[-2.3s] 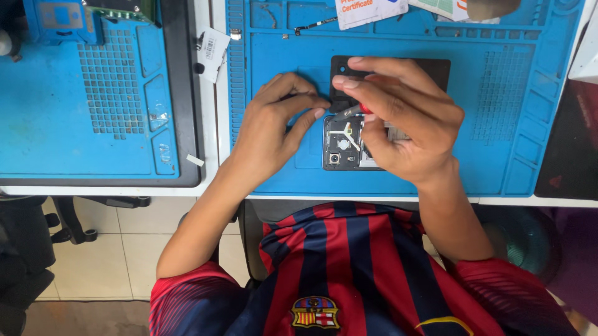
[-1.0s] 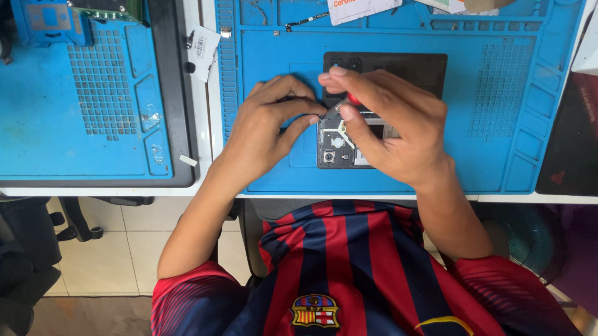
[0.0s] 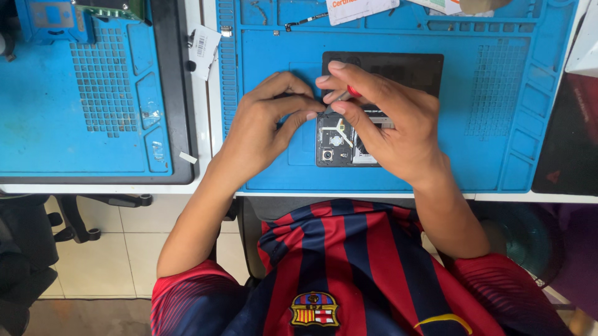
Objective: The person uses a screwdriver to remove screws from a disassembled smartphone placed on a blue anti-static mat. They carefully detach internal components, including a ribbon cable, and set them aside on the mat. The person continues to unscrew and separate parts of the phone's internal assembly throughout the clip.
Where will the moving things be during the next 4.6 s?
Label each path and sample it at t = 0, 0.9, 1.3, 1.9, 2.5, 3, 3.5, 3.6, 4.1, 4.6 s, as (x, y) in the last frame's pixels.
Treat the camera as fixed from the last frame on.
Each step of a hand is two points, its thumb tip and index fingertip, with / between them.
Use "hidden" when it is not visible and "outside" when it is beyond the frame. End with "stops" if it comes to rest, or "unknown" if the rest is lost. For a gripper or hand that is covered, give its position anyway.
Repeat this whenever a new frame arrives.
silver screwdriver with red cap: (344, 97) (342, 105) (341, 104) (331, 105) (341, 100) (454, 68) (466, 92) (468, 109) stops
left hand: (318, 118)/(323, 107) (317, 117)/(321, 107) (316, 118)/(322, 107) (315, 118)/(320, 105) (318, 120)/(321, 108) (336, 124)/(337, 114) (384, 89)/(394, 85) (384, 89)/(393, 87) (376, 120)/(384, 99) (337, 127)/(342, 105)
right hand: (333, 104)/(336, 66) (347, 96)/(331, 72) (335, 101)/(328, 71) (326, 110)/(314, 78) (325, 109)/(332, 68) (440, 68)/(524, 18) (449, 94)/(475, 51) (465, 106)/(499, 67) (583, 151)/outside (584, 155)/outside

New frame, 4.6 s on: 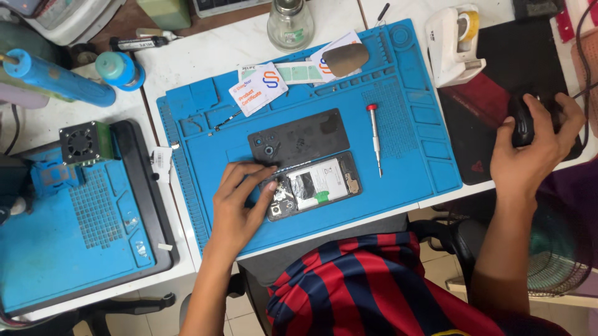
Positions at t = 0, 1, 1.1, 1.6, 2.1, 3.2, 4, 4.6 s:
right hand: (513, 135)/(522, 111) (508, 136)/(519, 106) (513, 136)/(526, 106) (509, 137)/(519, 109) (517, 138)/(532, 110) stops

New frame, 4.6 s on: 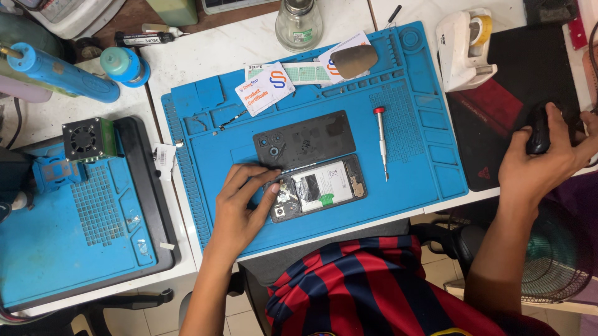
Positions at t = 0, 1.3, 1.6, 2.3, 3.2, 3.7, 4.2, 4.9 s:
opened smartphone with exposed battery: (318, 189) (318, 189) (318, 189) (318, 189) (320, 185) (318, 184) (312, 174) (315, 119)
black computer mouse: (551, 128) (552, 128) (551, 128) (543, 124) (506, 131) stops
right hand: (529, 145)/(547, 115) (529, 145)/(548, 116) (529, 145)/(548, 116) (523, 144)/(542, 115) (386, 126)/(383, 79) (375, 121)/(362, 90) (360, 157)/(343, 143) (344, 167)/(351, 142)

